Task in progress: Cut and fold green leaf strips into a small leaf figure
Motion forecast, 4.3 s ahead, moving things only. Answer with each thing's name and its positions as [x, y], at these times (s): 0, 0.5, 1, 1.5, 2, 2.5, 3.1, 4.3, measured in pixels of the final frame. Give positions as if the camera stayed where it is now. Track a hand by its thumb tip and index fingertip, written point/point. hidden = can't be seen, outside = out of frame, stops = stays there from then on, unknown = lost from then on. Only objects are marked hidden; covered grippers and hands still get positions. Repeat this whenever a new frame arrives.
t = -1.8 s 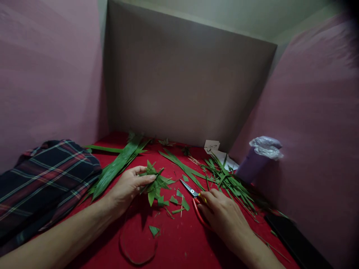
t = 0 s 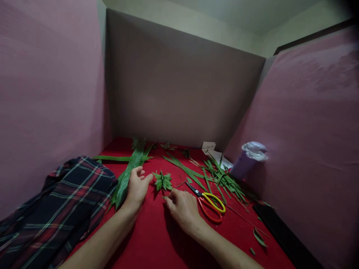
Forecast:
green folded leaf figure: [163, 182] [159, 181] [160, 182] [163, 180] [165, 177] [164, 176] [168, 180] [176, 195]
left hand: [152, 173]/[144, 168] [151, 173]/[144, 168] [151, 174]/[147, 169] [152, 173]/[148, 168] [155, 175]/[151, 173] [157, 180]/[160, 177] [162, 182]/[168, 178] [177, 191]/[175, 194]
right hand: [169, 198]/[170, 201] [170, 197]/[170, 199] [171, 198]/[171, 201] [174, 198]/[173, 201] [175, 195]/[172, 199] [174, 184]/[177, 192] [184, 181]/[184, 186] [181, 180]/[182, 184]

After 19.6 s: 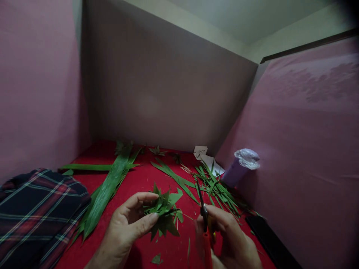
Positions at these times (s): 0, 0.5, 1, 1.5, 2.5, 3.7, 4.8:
green folded leaf figure: [165, 211] [163, 211] [160, 210] [158, 211] [159, 210] [167, 220] [165, 215]
red and yellow handled scissors: [206, 226] [227, 221] [206, 229] [199, 227] [188, 224] [193, 229] [193, 229]
left hand: [159, 211]/[156, 199] [156, 208]/[155, 198] [154, 204]/[153, 194] [154, 205]/[154, 195] [154, 205]/[153, 194] [162, 215]/[161, 203] [161, 211]/[160, 200]
right hand: [201, 227]/[204, 210] [213, 214]/[223, 201] [198, 227]/[198, 213] unknown

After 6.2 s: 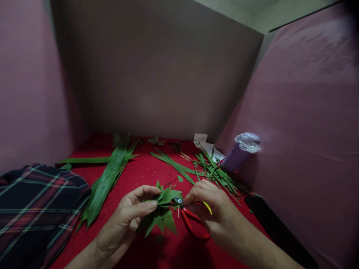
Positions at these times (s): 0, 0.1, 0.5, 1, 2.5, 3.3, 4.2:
left hand: [159, 202]/[159, 192] [159, 201]/[158, 191] [158, 197]/[159, 192] [168, 217]/[168, 193] [157, 199]/[161, 205] [160, 200]/[163, 203] [163, 205]/[165, 208]
right hand: [195, 204]/[189, 211] [198, 204]/[192, 211] [197, 187]/[197, 190] [182, 182]/[185, 182] [177, 205]/[182, 216] [182, 216]/[184, 222] [181, 215]/[179, 222]

